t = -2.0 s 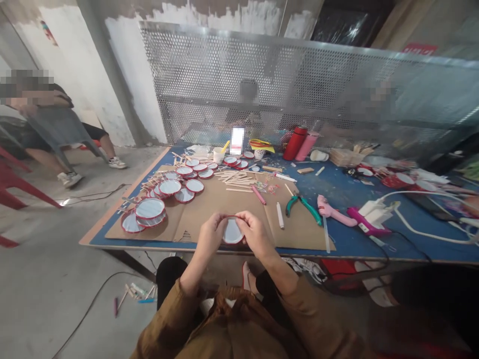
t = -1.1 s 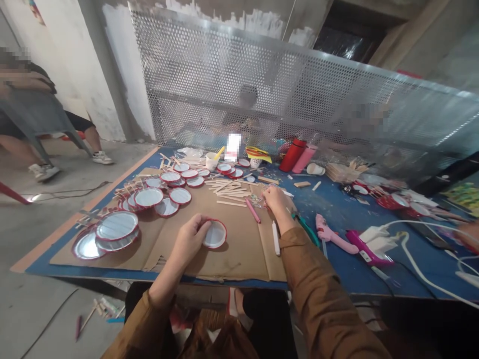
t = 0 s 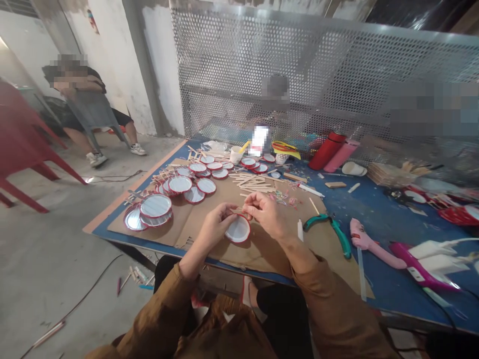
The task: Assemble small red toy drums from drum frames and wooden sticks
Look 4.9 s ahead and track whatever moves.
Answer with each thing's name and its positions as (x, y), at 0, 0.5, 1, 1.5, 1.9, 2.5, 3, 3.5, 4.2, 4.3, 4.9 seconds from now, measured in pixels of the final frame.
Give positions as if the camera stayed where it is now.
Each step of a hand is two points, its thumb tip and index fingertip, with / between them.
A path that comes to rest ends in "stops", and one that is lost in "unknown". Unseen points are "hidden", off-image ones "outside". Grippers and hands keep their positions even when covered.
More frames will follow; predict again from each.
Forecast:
red-rimmed white drum frame: (237, 228) (235, 227) (240, 229) (238, 229) (240, 233) (235, 221) (233, 220) (231, 218) (226, 214) (225, 212) (237, 224)
thin rubber band: (241, 209) (236, 211) (241, 209) (239, 213) (241, 213) (238, 215) (232, 231) (228, 234) (229, 227) (233, 223) hidden
left hand: (237, 215)/(238, 210) (236, 212)/(236, 213) (238, 215)/(238, 214) (238, 216)/(238, 214) (239, 219)/(240, 221) (228, 211)/(228, 213) (224, 211)/(225, 212) (221, 209)/(221, 209) (214, 207)/(214, 207) (212, 206)/(212, 206) (233, 213)/(231, 209)
right hand: (243, 206)/(245, 204) (240, 212)/(239, 211) (244, 205)/(240, 207) (237, 213)/(238, 218) (245, 205)/(246, 208) (244, 218)/(245, 223) (244, 244)/(237, 238) (250, 251)/(236, 246) (242, 229)/(238, 225) (242, 220)/(242, 217) (239, 213)/(239, 213)

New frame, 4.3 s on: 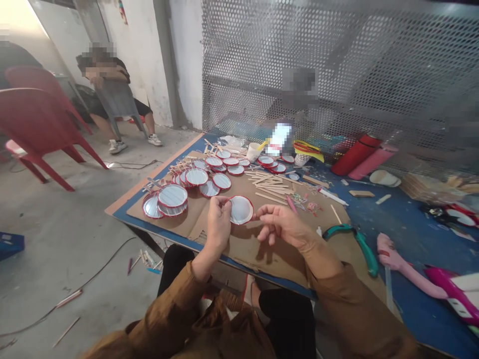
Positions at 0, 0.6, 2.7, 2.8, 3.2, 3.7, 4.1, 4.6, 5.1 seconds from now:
red-rimmed white drum frame: (240, 209) (252, 223) (252, 228) (252, 228) (253, 229) (252, 229) (252, 229) (251, 231) (254, 235)
thin rubber band: hidden hidden (313, 208) (313, 208) (314, 207) (273, 204) (253, 211) (251, 212) (257, 213)
left hand: (227, 201)/(228, 202) (250, 212)/(247, 207) (252, 217)/(250, 216) (252, 217)/(251, 216) (252, 216)/(250, 216) (252, 217)/(251, 212) (255, 215)/(252, 209) (255, 218)/(253, 216) (255, 221)/(251, 220)
right hand: (259, 219)/(258, 217) (256, 212)/(255, 212) (317, 209)/(319, 214) unknown

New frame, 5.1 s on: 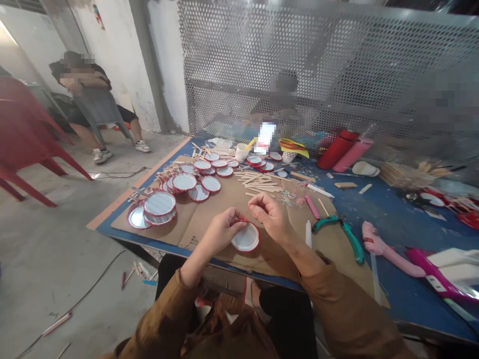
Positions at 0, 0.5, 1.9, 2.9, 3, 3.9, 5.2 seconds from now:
red-rimmed white drum frame: (245, 236) (235, 221) (234, 217) (234, 218) (235, 220) (241, 227) (240, 227)
left hand: (245, 222)/(242, 221) (229, 208)/(225, 210) (227, 208)/(223, 207) (229, 208)/(230, 205) (231, 210)/(232, 206) (239, 218)/(240, 211) (238, 215)/(238, 213)
right hand: (251, 204)/(251, 206) (244, 220)/(245, 222) (241, 214)/(240, 217) (243, 220)/(235, 208) (250, 210)/(244, 203) (290, 192)/(285, 195) (285, 198)/(282, 200)

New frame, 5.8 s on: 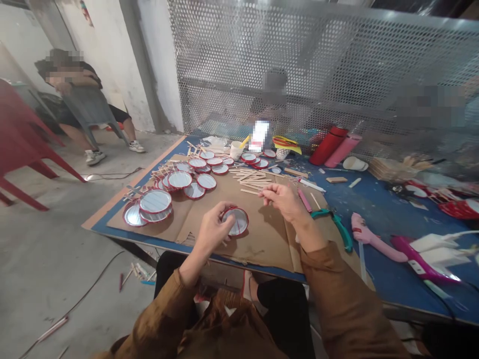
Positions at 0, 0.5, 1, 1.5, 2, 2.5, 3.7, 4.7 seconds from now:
red-rimmed white drum frame: (236, 221) (235, 223) (235, 224) (235, 224) (230, 216) (227, 215) (235, 211) (233, 221)
thin rubber band: (260, 194) (238, 207) (238, 208) (237, 210) (235, 214) (234, 216) hidden hidden
left hand: (235, 215)/(236, 208) (237, 212)/(236, 206) (237, 213)/(237, 211) (236, 214)/(236, 213) (224, 205)/(223, 204) (222, 204)/(221, 204) (225, 205)/(223, 202) (228, 208)/(227, 209)
right hand: (263, 191)/(261, 195) (240, 208)/(241, 212) (243, 203)/(244, 206) (239, 210)/(240, 213) (238, 218)/(244, 219) (237, 217)/(241, 217) (239, 210)/(242, 208) (234, 217)/(239, 218)

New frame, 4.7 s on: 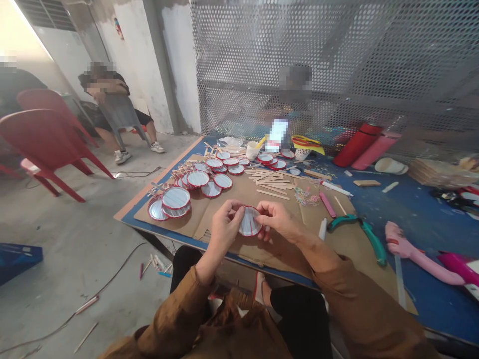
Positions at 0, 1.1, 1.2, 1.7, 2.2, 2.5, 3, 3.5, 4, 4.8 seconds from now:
red-rimmed white drum frame: (249, 221) (260, 201) (260, 202) (258, 204) (258, 203) (259, 202) (257, 204) (257, 204) (257, 203) (251, 209)
left hand: (244, 208)/(243, 209) (253, 217)/(248, 194) (252, 217)/(248, 194) (247, 218)/(247, 197) (245, 217)/(247, 198) (249, 219)/(247, 196) (249, 220)/(245, 197) (246, 220)/(245, 198) (246, 219)/(246, 197) (245, 211)/(245, 200)
right hand: (251, 218)/(255, 218) (266, 202)/(268, 202) (266, 202)/(268, 202) (263, 204)/(264, 203) (263, 203)/(264, 203) (264, 203)/(265, 202) (262, 204)/(263, 203) (262, 204)/(263, 204) (263, 204)/(264, 204) (258, 210)/(257, 201)

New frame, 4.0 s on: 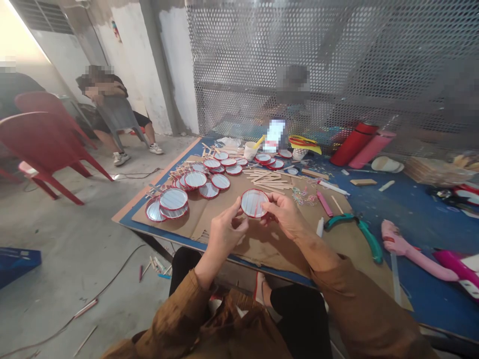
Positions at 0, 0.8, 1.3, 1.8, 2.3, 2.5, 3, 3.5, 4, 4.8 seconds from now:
red-rimmed white drum frame: (254, 203) (248, 210) (249, 213) (249, 214) (248, 213) (248, 213) (248, 213) (248, 212) (253, 204) (261, 216)
left hand: (244, 219)/(243, 198) (243, 211)/(242, 201) (243, 211)/(245, 202) (242, 211)/(246, 202) (242, 210)/(244, 201) (242, 210)/(244, 201) (242, 211)/(245, 201) (241, 210)/(242, 201) (242, 211)/(235, 194) (246, 220)/(254, 209)
right hand: (260, 204)/(261, 204) (254, 210)/(254, 201) (257, 212)/(256, 201) (256, 214)/(258, 203) (256, 213)/(261, 205) (256, 213)/(259, 200) (256, 214)/(258, 203) (256, 211)/(257, 197) (261, 203)/(261, 195) (286, 235)/(283, 237)

